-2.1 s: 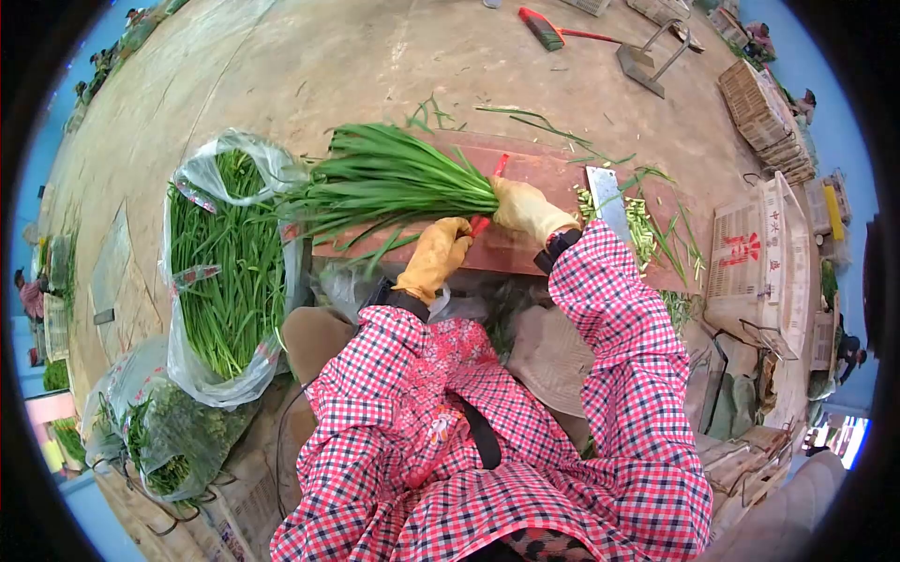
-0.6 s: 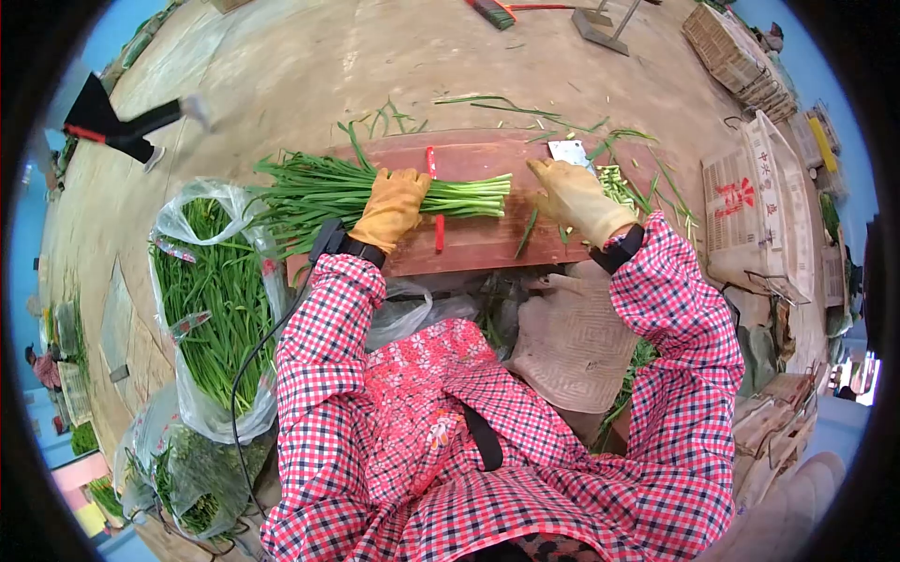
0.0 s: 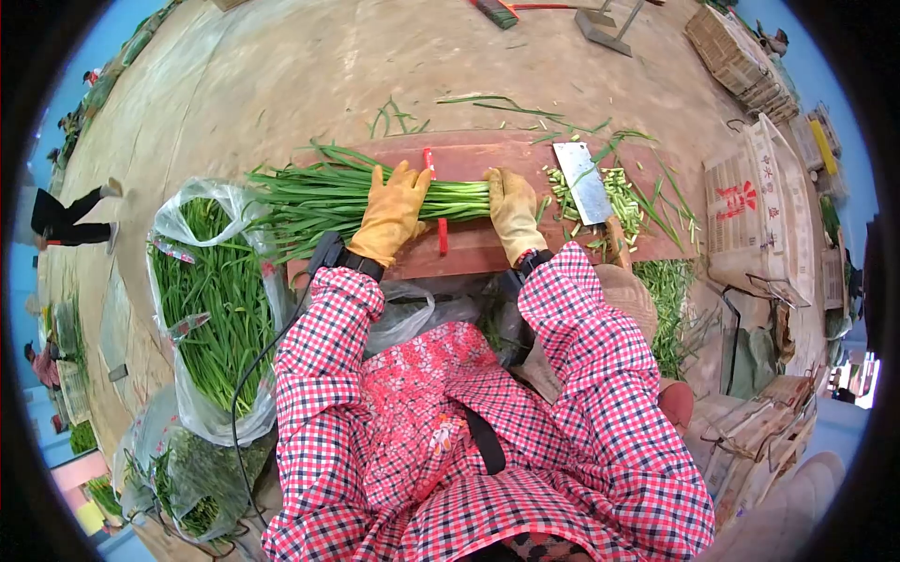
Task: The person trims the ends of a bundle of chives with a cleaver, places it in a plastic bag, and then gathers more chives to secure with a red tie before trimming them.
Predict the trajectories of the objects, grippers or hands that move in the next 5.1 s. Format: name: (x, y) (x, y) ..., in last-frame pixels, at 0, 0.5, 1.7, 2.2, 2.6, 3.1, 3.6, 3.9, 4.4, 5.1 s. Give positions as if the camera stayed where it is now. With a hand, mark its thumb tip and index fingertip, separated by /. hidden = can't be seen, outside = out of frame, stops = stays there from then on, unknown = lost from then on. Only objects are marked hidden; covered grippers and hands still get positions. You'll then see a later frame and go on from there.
clear plastic bag: (415, 312) (415, 312) (415, 312) (415, 312) (415, 312) (372, 293) (313, 332) (297, 328) (275, 322) (277, 325)
left hand: (420, 224)/(427, 172) (429, 220)/(431, 184) (430, 220)/(427, 169) (328, 251)/(327, 244) (270, 353)/(264, 339) (394, 322)/(385, 305) (227, 313)/(230, 302) (187, 336)/(190, 302) (187, 314)/(186, 311) (211, 302)/(204, 297)
right hand: (490, 173)/(494, 178) (494, 173)/(502, 177) (476, 226)/(468, 223) (406, 295)/(413, 285) (429, 299)/(434, 294) (380, 290)/(371, 287) (399, 380)/(398, 379) (362, 304)/(357, 301) (342, 284)/(340, 260) (348, 279)/(343, 272)

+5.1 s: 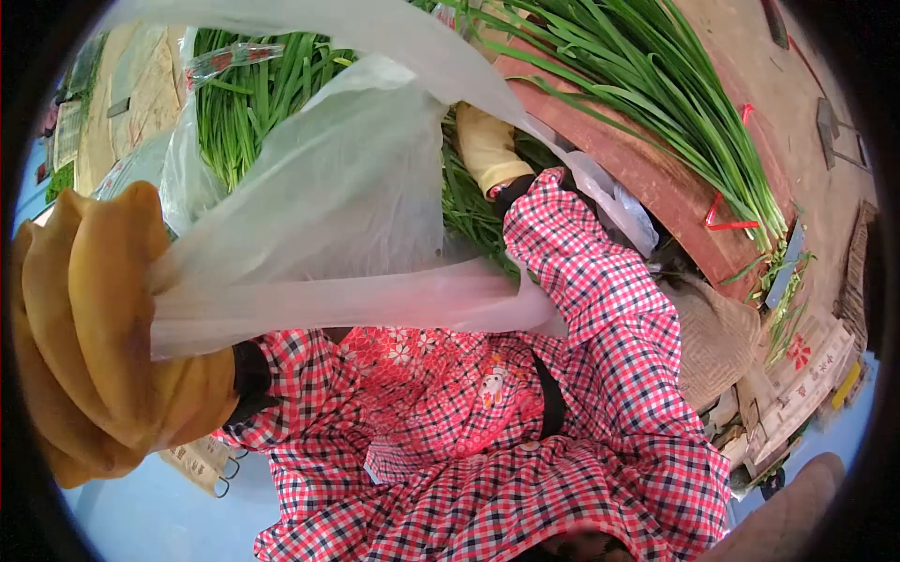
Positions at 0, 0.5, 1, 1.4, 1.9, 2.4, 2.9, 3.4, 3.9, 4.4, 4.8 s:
second bunch of chives: hidden hidden hidden (517, 160) (515, 159) (487, 185) (480, 162) (485, 188) (517, 182) (523, 217) (600, 298)
clear plastic bag: (352, 190) (391, 172) (407, 123) (409, 157) (388, 146) stops
left hand: (186, 133)/(174, 108) (163, 101)/(163, 74) (572, 245)/(588, 209) (406, 95)/(413, 76) (466, 159)/(460, 147) (464, 150)/(493, 138) (457, 135)/(458, 110) (464, 163)/(476, 140) (481, 179)/(487, 151) (504, 168)/(506, 137) (489, 164)/(496, 131)
right hand: (470, 109)/(468, 95) (475, 124)/(473, 108) (462, 154)/(462, 133) (520, 195)/(511, 161) (524, 198)/(522, 150) (496, 209)/(500, 145) (479, 191)/(479, 109) (493, 207)/(488, 128) (508, 196)/(508, 139) (513, 233)/(513, 197) (559, 318)/(579, 276)

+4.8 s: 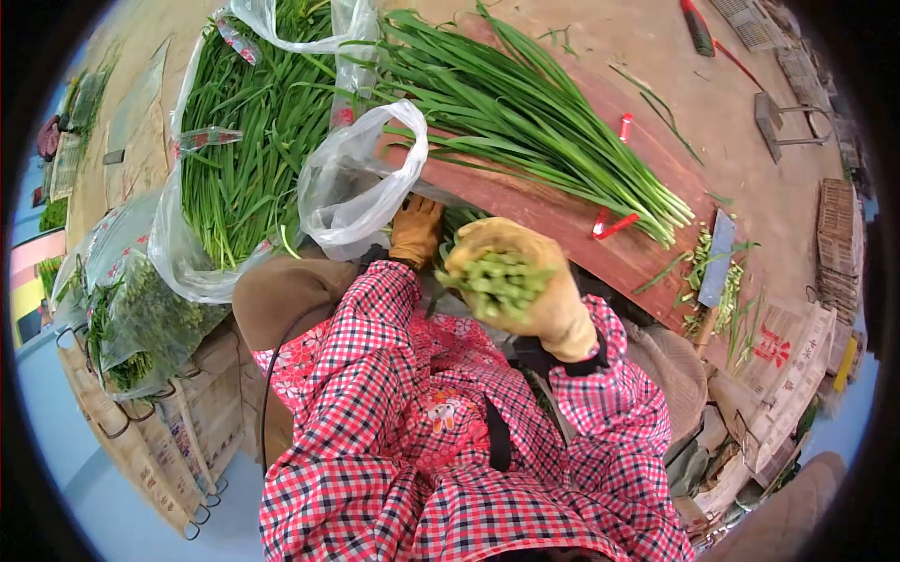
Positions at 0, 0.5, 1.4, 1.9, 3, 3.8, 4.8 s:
second bunch of chives: (492, 274) (682, 429) (741, 514) (668, 441) (644, 408) (615, 376) (644, 321)
left hand: (435, 231)/(439, 203) (433, 214)/(437, 198) (686, 508)/(789, 446) (629, 473)/(673, 407) (607, 416)/(637, 358) (600, 412)/(621, 356) (658, 326)/(666, 299)
right hand: (465, 299)/(468, 254) (743, 454)/(784, 416) (752, 511)/(781, 487) (695, 440)/(710, 416) (690, 414)/(715, 406) (705, 413)/(713, 397) (687, 304)/(699, 296)

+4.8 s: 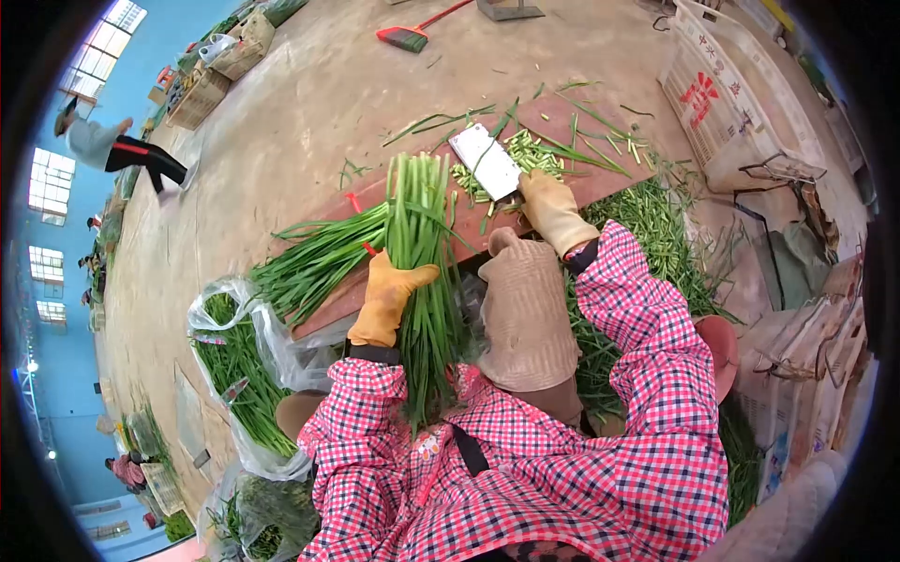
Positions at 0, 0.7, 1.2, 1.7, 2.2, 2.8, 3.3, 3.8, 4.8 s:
second bunch of chives: (422, 281) (443, 244) (443, 244) (442, 247) (442, 251) (438, 249) (399, 330) (361, 384) (391, 279)
cleaver with wooden handle: (488, 164) (501, 174) (486, 187) (475, 186) (468, 182) (475, 165) (452, 186) stops
left hand: (434, 271)/(428, 250) (448, 253)/(434, 236) (448, 256)/(433, 239) (444, 256)/(436, 242) (445, 257)/(435, 243) (447, 259)/(436, 243) (413, 343)/(414, 307) (469, 456)/(477, 436) (458, 391)/(453, 338)
right hand: (524, 203)/(527, 184) (548, 216)/(556, 194) (531, 221)/(536, 211) (535, 217)/(533, 207) (529, 208)/(527, 199) (511, 197)/(520, 176) (440, 222)/(444, 246) (378, 379)/(359, 395) (372, 313)/(369, 290)

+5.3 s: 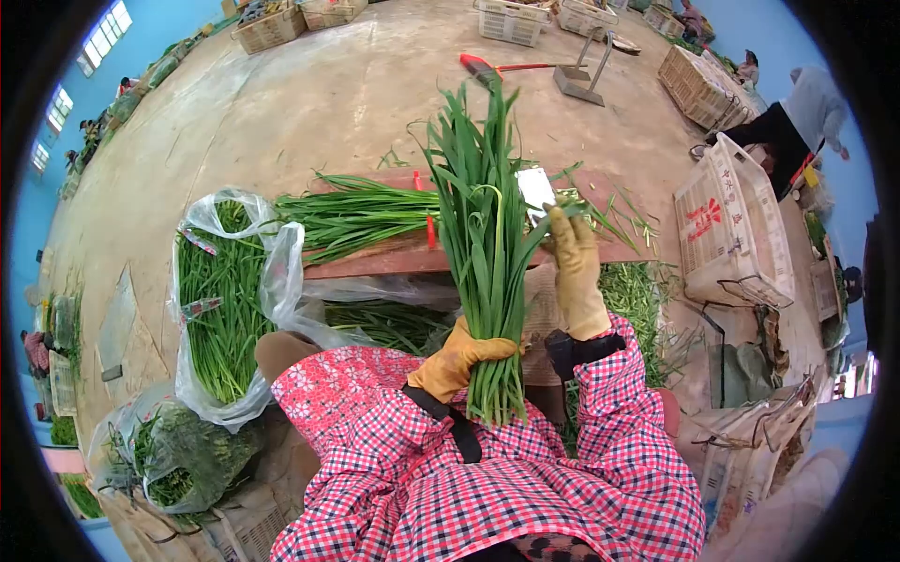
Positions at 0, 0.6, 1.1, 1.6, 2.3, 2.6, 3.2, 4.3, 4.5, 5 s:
second bunch of chives: (485, 260) (472, 244) (464, 252) (500, 235) (574, 129) (553, 129) (548, 122) (545, 126) (551, 131) (569, 133)
left hand: (512, 351)/(517, 317) (505, 334)/(505, 316) (504, 305)/(503, 290) (521, 307)/(521, 291) (568, 187)/(552, 160) (563, 177)/(552, 148) (555, 154)/(548, 131) (443, 92)/(431, 86) (483, 119)/(460, 101) (602, 121)/(556, 57)
right hand: (550, 218)/(548, 204) (502, 220)/(515, 207) (538, 228)/(534, 222) (624, 305)/(643, 273) (561, 136)/(572, 105) (544, 163)/(544, 128) (528, 133)/(535, 102) (538, 94)/(545, 80) (543, 99)/(547, 80) (554, 29)/(563, 24)

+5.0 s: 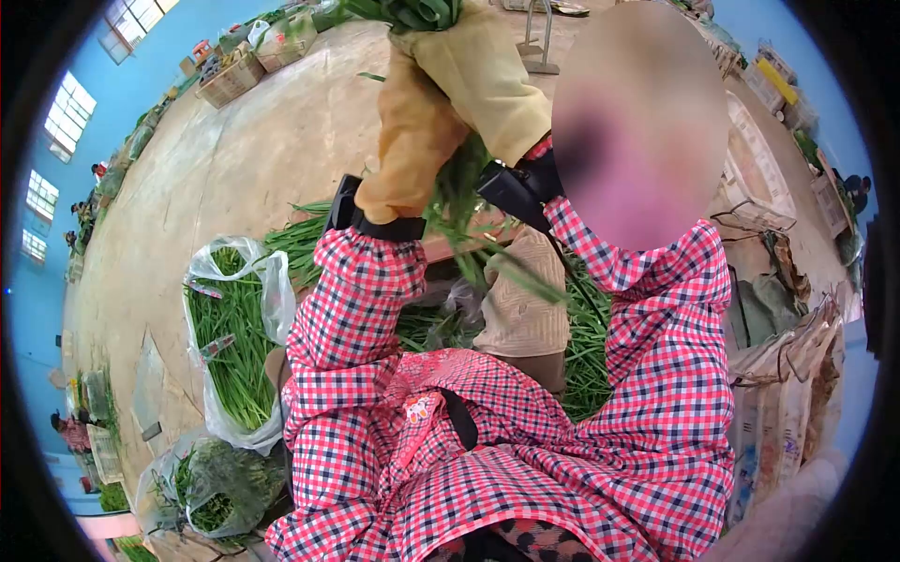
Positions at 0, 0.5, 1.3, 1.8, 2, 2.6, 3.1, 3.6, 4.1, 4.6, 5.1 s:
second bunch of chives: (450, 112) (335, 163) (344, 219) (346, 251) (342, 256) (351, 249) (353, 239) (355, 238) (352, 239) (372, 233) (367, 234)
left hand: (478, 90)/(423, 49) (292, 91)/(302, 75) (229, 151)/(239, 133) (236, 205)/(245, 181) (235, 213)/(243, 190) (252, 208)/(261, 186) (257, 182)/(267, 165) (271, 167)/(281, 159) (304, 157)/(317, 161) (321, 149)/(328, 162) (307, 155)/(318, 166)
right hand: (393, 31)/(411, 19) (482, 261)/(456, 193) (527, 285)/(512, 206) (509, 311)/(447, 230) (458, 310)/(440, 235) (481, 271)/(469, 235) (530, 269)/(533, 212) (547, 276)/(538, 230) (475, 292)/(454, 280) (520, 300)/(517, 287) (520, 260)/(515, 221)

